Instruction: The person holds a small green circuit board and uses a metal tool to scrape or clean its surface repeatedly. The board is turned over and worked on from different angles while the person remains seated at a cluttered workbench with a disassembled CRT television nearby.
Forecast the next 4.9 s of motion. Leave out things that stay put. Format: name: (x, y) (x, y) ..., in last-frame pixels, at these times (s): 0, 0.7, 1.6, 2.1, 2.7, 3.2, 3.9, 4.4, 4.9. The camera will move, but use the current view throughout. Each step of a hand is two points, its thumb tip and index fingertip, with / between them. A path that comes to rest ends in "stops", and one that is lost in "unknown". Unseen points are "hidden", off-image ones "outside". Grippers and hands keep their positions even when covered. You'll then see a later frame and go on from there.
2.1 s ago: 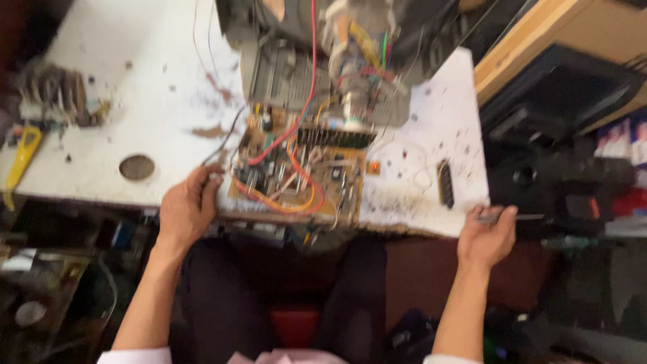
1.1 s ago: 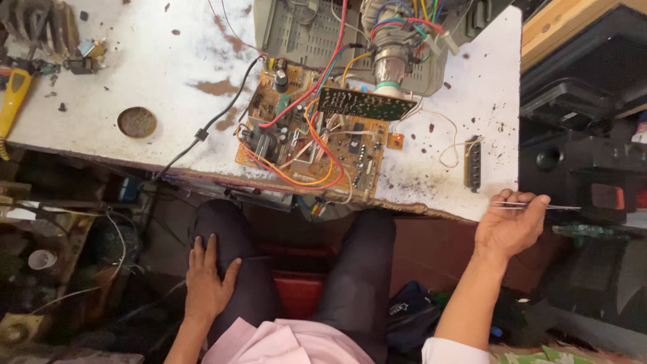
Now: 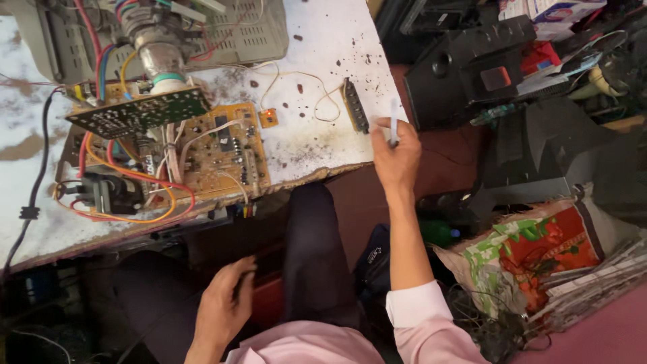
small green circuit board with buttons: (355, 105) (349, 135) (334, 116) (336, 118) (331, 116) (330, 114) (327, 114) stops
metal tweezers: (393, 123) (348, 128) (392, 123) (372, 117) (359, 133) (352, 132) (343, 129) (349, 138) (349, 139)
left hand: (250, 277)/(249, 259) (340, 132)/(351, 117) (322, 111)/(329, 94) (325, 112)/(329, 98) (321, 114)/(327, 96) (321, 113)/(327, 96) (319, 116)/(325, 102) stops
right hand: (377, 130)/(380, 125) (357, 145)/(370, 133) (407, 117)/(381, 115) (356, 114)/(361, 108) (340, 120)/(341, 110) (335, 122)/(335, 111) (333, 121)/(333, 113) (330, 125)/(331, 115) (329, 128)/(330, 115)

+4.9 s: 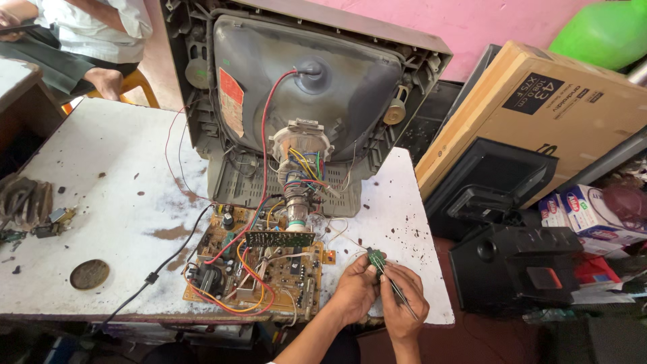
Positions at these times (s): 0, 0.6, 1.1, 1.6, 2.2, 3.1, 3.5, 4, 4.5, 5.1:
small green circuit board with buttons: (377, 262) (377, 264) (378, 265) (383, 274) (381, 270) (381, 268) (378, 267) (376, 266) (376, 266) (380, 273)
metal tweezers: (399, 292) (402, 295) (402, 295) (412, 295) (406, 303) (404, 301) (401, 300) (399, 301) (401, 299) (429, 301)
right hand: (384, 278)/(387, 268) (386, 279)/(388, 270) (387, 280)/(388, 271) (400, 284)/(403, 274) (393, 288)/(396, 281) (391, 285)/(393, 279) (388, 284)/(391, 276) (384, 284)/(387, 277) (386, 285)/(389, 275) (419, 286)/(417, 279)

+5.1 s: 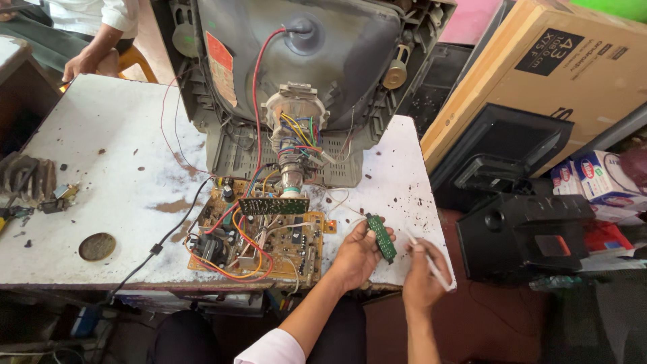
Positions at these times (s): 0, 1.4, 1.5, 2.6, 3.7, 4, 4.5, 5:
metal tweezers: (429, 262) (419, 280) (418, 280) (408, 283) stops
right hand: (419, 248)/(418, 241) (407, 271)/(409, 262) (405, 272)/(407, 263) (395, 268)/(399, 261) stops

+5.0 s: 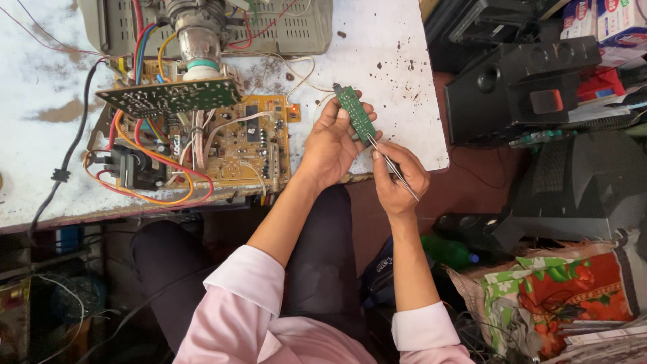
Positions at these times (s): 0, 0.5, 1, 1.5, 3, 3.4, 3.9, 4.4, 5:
metal tweezers: (394, 170) (393, 169) (391, 169) (389, 169) (397, 167) (397, 166) (401, 163) (404, 161) (403, 151)
right hand: (376, 152)/(381, 145) (376, 153)/(381, 145) (374, 151)/(379, 141) (371, 153)/(377, 142) (381, 153)/(385, 143) (379, 148)/(380, 137) (383, 143)/(386, 133) (388, 143)/(386, 133) (384, 132)/(385, 121)

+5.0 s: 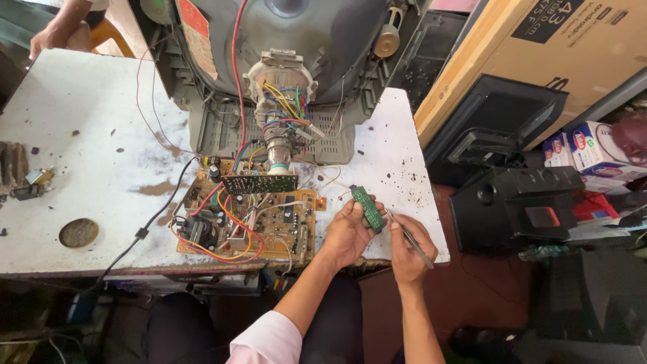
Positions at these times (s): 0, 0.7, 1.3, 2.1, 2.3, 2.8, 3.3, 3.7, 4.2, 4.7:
metal tweezers: (411, 241) (400, 241) (395, 241) (393, 242) (392, 241) (392, 240) (392, 240) (392, 240) (401, 237) (397, 240)
right hand: (395, 224)/(396, 215) (385, 225)/(389, 218) (377, 224)/(380, 216) (376, 222)/(377, 215) (374, 223)/(376, 215) (373, 223)/(375, 215) (373, 224)/(375, 216) (375, 224)/(376, 216) (384, 224)/(385, 216) (379, 223)/(382, 216)

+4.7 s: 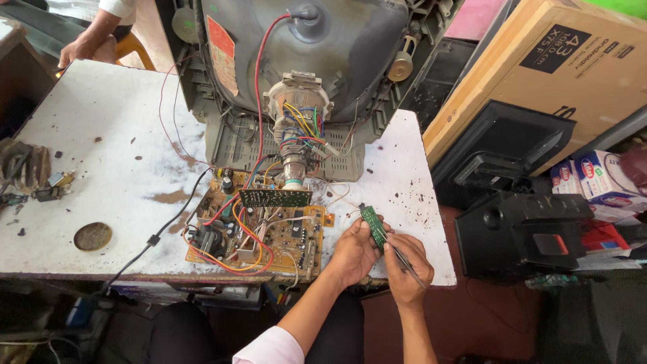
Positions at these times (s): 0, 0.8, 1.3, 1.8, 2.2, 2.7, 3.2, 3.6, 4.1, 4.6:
metal tweezers: (405, 262) (401, 262) (399, 262) (399, 263) (400, 263) (405, 260) (416, 270) (416, 271) (414, 274) (413, 276)
right hand: (387, 244)/(390, 237) (384, 245)/(387, 238) (384, 244)/(386, 236) (382, 246)/(385, 236) (382, 247)/(385, 238) (390, 245)/(393, 236) (401, 257)/(403, 247) (399, 259)/(402, 249) stops

